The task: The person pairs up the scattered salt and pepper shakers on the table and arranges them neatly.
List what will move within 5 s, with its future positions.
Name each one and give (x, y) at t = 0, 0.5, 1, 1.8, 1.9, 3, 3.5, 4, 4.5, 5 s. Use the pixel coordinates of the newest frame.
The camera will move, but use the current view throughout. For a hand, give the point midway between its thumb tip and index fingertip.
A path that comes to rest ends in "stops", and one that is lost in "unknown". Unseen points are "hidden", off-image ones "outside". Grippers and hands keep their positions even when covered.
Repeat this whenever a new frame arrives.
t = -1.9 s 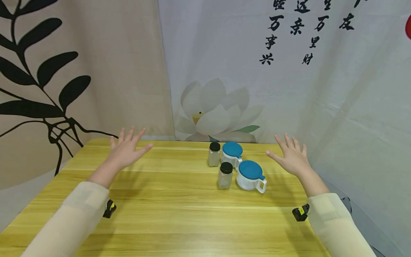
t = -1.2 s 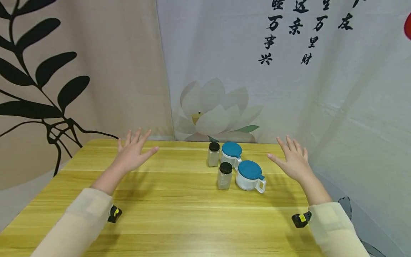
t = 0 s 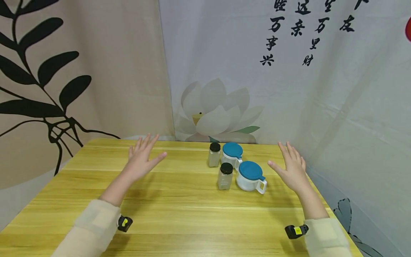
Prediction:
left hand: (158, 143) (163, 147) (169, 149) (178, 153) (179, 153) (193, 156) (199, 156) (205, 158) (211, 162) unknown

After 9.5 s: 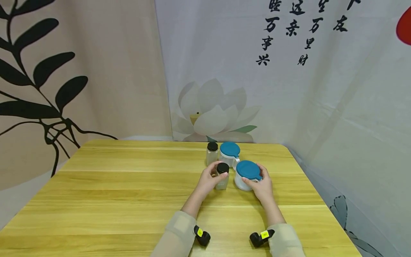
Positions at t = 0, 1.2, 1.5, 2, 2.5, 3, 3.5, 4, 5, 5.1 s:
glass shaker with black cap: (222, 176) (219, 172) (218, 171) (214, 171) (210, 171) (207, 171) (202, 172) (196, 174) (180, 180) (178, 181)
white seasoning jar with blue lid: (247, 176) (245, 173) (244, 172) (241, 171) (238, 171) (236, 171) (232, 172) (229, 173) (220, 174) (219, 174)
left hand: (221, 167) (219, 163) (218, 163) (214, 162) (208, 162) (206, 162) (199, 164) (195, 166) (178, 172) (176, 173)
right hand: (246, 170) (244, 168) (243, 167) (239, 165) (237, 165) (234, 165) (230, 166) (227, 167) (218, 169) (216, 169)

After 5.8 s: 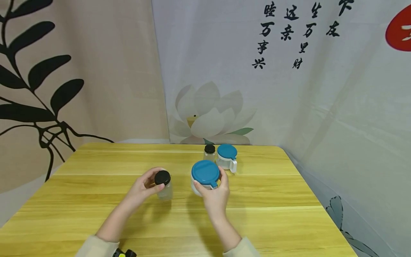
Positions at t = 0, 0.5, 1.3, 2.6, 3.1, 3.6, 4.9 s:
glass shaker with black cap: (164, 186) (156, 187) (150, 187) (145, 190) stops
white seasoning jar with blue lid: (205, 178) (199, 179) (190, 183) (180, 189) (177, 191) (174, 192) (171, 193)
left hand: (161, 178) (153, 180) (146, 180) (141, 183) stops
right hand: (202, 173) (196, 174) (187, 178) (176, 184) (173, 186) (170, 187) (167, 188)

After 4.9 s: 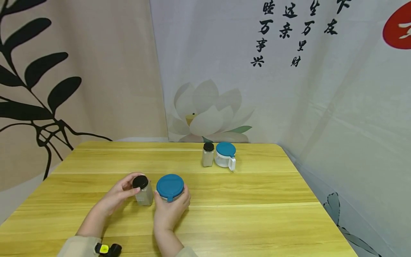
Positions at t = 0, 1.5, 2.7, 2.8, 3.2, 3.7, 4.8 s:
left hand: (139, 182) (141, 180) (142, 177) (143, 176) (147, 173) (144, 169) (148, 160)
right hand: (167, 186) (165, 186) (165, 183) (165, 183) (169, 180) (174, 179) (187, 171)

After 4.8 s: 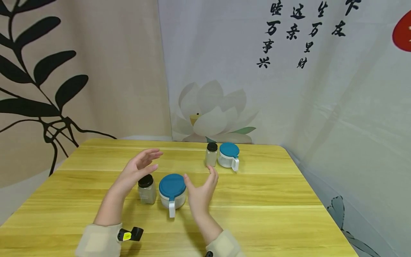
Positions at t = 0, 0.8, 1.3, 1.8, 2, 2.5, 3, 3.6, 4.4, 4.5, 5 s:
left hand: (155, 157) (166, 154) (170, 153) (178, 152) (184, 152) (194, 151) (197, 152) (202, 154) (208, 148) stops
right hand: (192, 168) (209, 164) (217, 163) (227, 163) (229, 163) (233, 163) (233, 163) (238, 161) (236, 158) (236, 157) (231, 153)

